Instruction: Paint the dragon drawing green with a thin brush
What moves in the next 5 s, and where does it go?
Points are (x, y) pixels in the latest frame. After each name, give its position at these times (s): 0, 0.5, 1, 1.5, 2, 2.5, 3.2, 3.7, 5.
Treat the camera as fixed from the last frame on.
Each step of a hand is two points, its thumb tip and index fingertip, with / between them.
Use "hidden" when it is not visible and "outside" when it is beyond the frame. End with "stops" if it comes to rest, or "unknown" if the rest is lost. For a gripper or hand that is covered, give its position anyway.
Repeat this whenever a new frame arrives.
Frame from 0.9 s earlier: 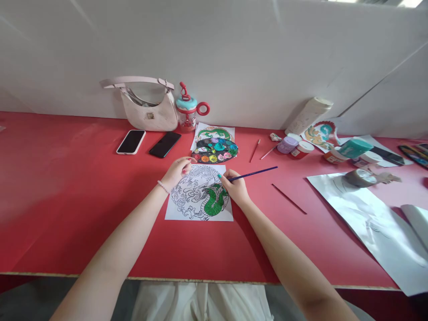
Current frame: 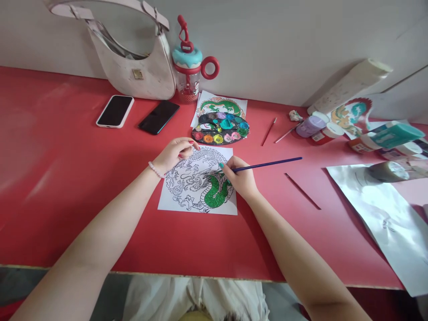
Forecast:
long dark blue paintbrush: (258, 165) (259, 165) (261, 166) (267, 174) (262, 174) stops

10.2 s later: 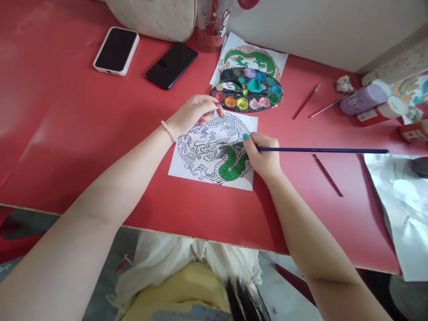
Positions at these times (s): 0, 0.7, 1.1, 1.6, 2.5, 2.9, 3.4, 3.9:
long dark blue paintbrush: (311, 150) (306, 151) (295, 148) (296, 149) (309, 138) (299, 121) stops
right hand: (245, 137)/(255, 152) (244, 138)/(254, 153) (243, 139)/(255, 152) (244, 138)/(256, 152) (295, 113)/(289, 114) (299, 113)/(298, 111) (295, 113)/(295, 117) (292, 116)/(290, 114)

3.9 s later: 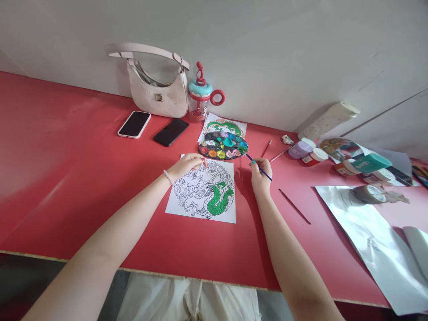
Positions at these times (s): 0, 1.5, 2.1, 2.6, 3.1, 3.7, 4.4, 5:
long dark blue paintbrush: (257, 166) (258, 165) (267, 166) (267, 167) (261, 166) (265, 169) (258, 182) (254, 175)
left hand: (204, 159)/(206, 168) (204, 159)/(206, 168) (204, 158)/(206, 168) (207, 169)/(214, 166) (206, 170)/(215, 166) (209, 174)/(218, 173) (213, 171)/(216, 174) (213, 171)/(214, 173)
right hand: (254, 164)/(253, 162) (257, 163)/(254, 164) (274, 160)/(263, 164) (272, 162)/(265, 164) (261, 163)/(257, 164) (258, 165)/(260, 164) (231, 172)/(232, 178) (223, 173)/(233, 182)

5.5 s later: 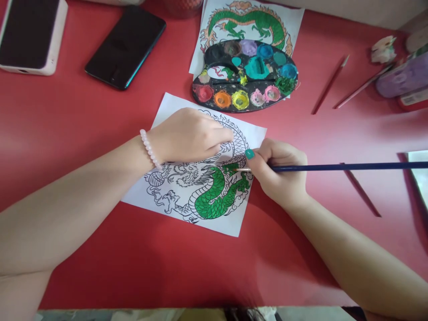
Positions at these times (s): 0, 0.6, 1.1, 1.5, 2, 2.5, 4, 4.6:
long dark blue paintbrush: (332, 167) (335, 168) (356, 166) (362, 168) (358, 174) (350, 192) (333, 193) (329, 191)
right hand: (246, 153)/(269, 174) (246, 153)/(268, 174) (245, 154)/(271, 174) (253, 148)/(276, 172) (248, 156)/(273, 177) (251, 158)/(274, 178) (246, 163)/(270, 183) (246, 162)/(269, 182)

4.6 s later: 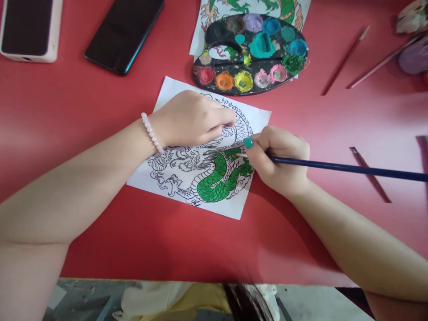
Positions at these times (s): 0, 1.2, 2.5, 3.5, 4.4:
long dark blue paintbrush: (333, 167) (329, 165) (326, 177) (324, 177) (316, 187)
right hand: (247, 144)/(271, 162) (248, 144)/(272, 163) (252, 152)/(278, 170) (246, 156)/(277, 170) (244, 159)/(273, 175)

